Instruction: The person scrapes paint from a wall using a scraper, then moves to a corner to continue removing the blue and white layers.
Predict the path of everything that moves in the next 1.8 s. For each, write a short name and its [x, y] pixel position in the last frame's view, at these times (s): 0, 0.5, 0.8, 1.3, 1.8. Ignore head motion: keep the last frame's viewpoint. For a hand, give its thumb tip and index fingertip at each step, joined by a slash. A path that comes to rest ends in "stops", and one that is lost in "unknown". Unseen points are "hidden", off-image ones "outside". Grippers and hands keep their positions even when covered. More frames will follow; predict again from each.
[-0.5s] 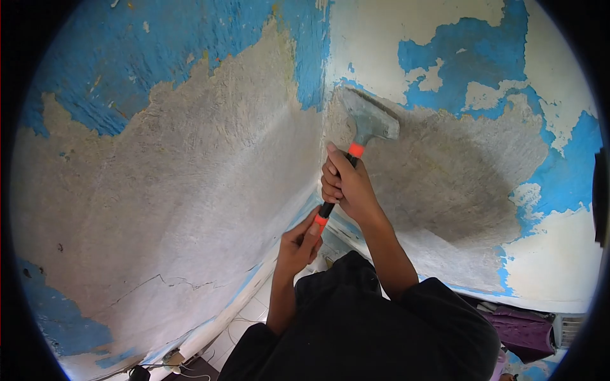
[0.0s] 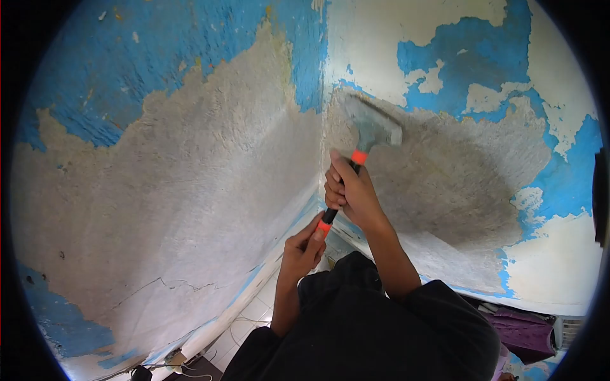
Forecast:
metal scraper with orange and black handle: [358, 158] [365, 163] [364, 164] [346, 170] [341, 152]
right hand: [335, 150]/[343, 176] [341, 157]/[347, 184] [339, 159]/[346, 185] [326, 165]/[333, 186] [318, 150]/[326, 174]

